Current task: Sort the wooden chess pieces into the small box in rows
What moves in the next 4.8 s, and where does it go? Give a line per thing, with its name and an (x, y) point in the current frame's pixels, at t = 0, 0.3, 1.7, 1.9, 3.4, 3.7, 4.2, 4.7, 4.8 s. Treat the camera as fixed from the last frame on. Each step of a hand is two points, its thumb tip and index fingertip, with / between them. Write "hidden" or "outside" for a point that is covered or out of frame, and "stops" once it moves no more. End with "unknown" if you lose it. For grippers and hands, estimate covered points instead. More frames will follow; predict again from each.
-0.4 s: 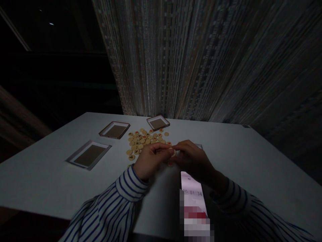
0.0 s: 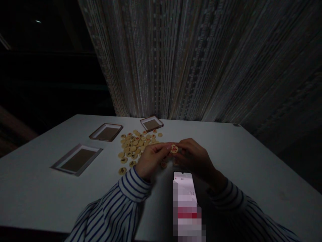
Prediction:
left hand: (173, 147)/(176, 146) (172, 147)/(172, 146) (171, 161)/(173, 160) (171, 162)/(172, 162) (171, 165)/(173, 166) (171, 164)/(172, 166) (171, 164)/(172, 167) (174, 163)/(173, 165) (168, 155)/(169, 157)
right hand: (173, 156)/(172, 146) (174, 154)/(171, 146) (180, 151)/(177, 151) (179, 151)/(178, 154) (179, 156)/(178, 159) (180, 157)/(178, 160) unknown

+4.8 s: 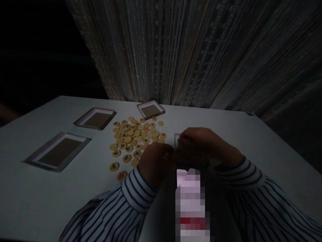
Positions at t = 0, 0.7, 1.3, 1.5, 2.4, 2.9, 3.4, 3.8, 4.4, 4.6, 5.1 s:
round wooden chess piece with red character: hidden hidden hidden hidden hidden hidden hidden hidden hidden (153, 137) (148, 130)
left hand: (171, 151)/(172, 152) (142, 117)/(141, 118) (114, 117)/(116, 112) (112, 117)/(113, 110) (124, 126)/(125, 120) (124, 126)/(126, 121) (125, 127)/(128, 122) (126, 127)/(129, 122) (129, 128)/(133, 123) (133, 129)/(135, 124) (146, 134)/(147, 130)
right hand: (184, 140)/(184, 142) (191, 125)/(188, 127) (182, 121)/(179, 117) (164, 121)/(161, 117) (164, 140)/(160, 139) (158, 147)/(158, 146) (157, 147)/(157, 147) (157, 148)/(157, 148) (156, 142)/(157, 144) (155, 140)/(155, 140) (147, 136)/(148, 131)

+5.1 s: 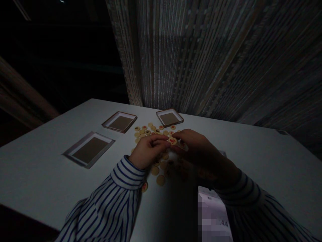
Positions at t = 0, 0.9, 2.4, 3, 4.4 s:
round wooden chess piece with red character: (172, 141) (168, 142) (189, 150) (213, 158) hidden
left hand: (171, 144)/(170, 140) (172, 144)/(168, 141) (176, 144)/(175, 140) (206, 160)/(206, 152) (196, 168)/(195, 170)
right hand: (172, 147)/(172, 141) (171, 147)/(170, 146) (192, 156)/(188, 148) (215, 163)/(212, 157) (213, 165)/(209, 161)

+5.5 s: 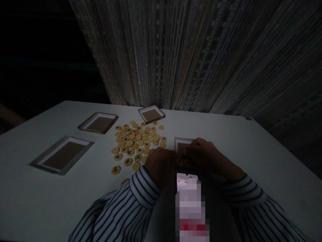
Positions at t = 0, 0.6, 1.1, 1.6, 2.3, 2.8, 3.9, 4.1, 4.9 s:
left hand: (176, 157)/(174, 161) (175, 157)/(174, 161) (174, 157)/(174, 160) (174, 156)/(174, 161) (174, 157)/(174, 160) (169, 146)/(171, 144) (133, 128)/(135, 128) (137, 134)/(139, 134) (142, 139)/(145, 139)
right hand: (187, 153)/(187, 153) (188, 154)/(187, 156) (189, 155)/(188, 157) (189, 155)/(188, 157) (191, 155)/(188, 154) (197, 142)/(199, 148) (180, 146)/(178, 150) (167, 155)/(166, 155) (167, 156)/(166, 155)

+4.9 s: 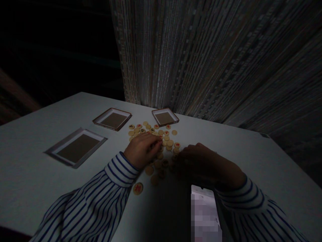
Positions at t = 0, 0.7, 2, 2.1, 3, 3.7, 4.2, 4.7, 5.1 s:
left hand: (160, 143)/(161, 143) (165, 150)/(167, 149) (170, 155)/(174, 148) (171, 154)/(174, 148) (172, 150)/(168, 145) (164, 141)/(159, 139) (158, 147)/(156, 148) (141, 192)/(146, 172) (138, 184)/(144, 174)
right hand: (182, 164)/(180, 163) (185, 159)/(180, 153) (181, 158)/(176, 150) (180, 157)/(176, 149) (177, 155)/(172, 149) (185, 153)/(184, 151) (185, 155)/(185, 155) (172, 167)/(173, 163) (157, 176)/(161, 170)

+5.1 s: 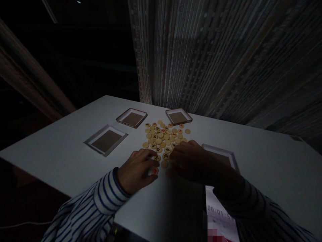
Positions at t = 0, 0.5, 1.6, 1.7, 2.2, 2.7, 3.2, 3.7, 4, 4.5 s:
round wooden chess piece with red character: (165, 163) (165, 163) (165, 151) (165, 150) (167, 143) (169, 148) (169, 149) (171, 148) (181, 138) (175, 146)
left hand: (155, 174)/(160, 166) (165, 168)/(164, 163) (165, 156)/(166, 150) (164, 155)/(166, 149) (170, 148)/(166, 145) (171, 147)/(169, 152) (170, 146)/(168, 150) (172, 146)/(169, 149) (169, 143)/(167, 143) (163, 139)/(160, 138)
right hand: (172, 168)/(176, 164) (178, 162)/(180, 160) (183, 155)/(182, 154) (182, 154)/(182, 154) (179, 151)/(176, 148) (175, 153)/(172, 149) (174, 153)/(173, 151) (174, 154)/(172, 149) (183, 143)/(180, 136) (178, 149)/(177, 151)

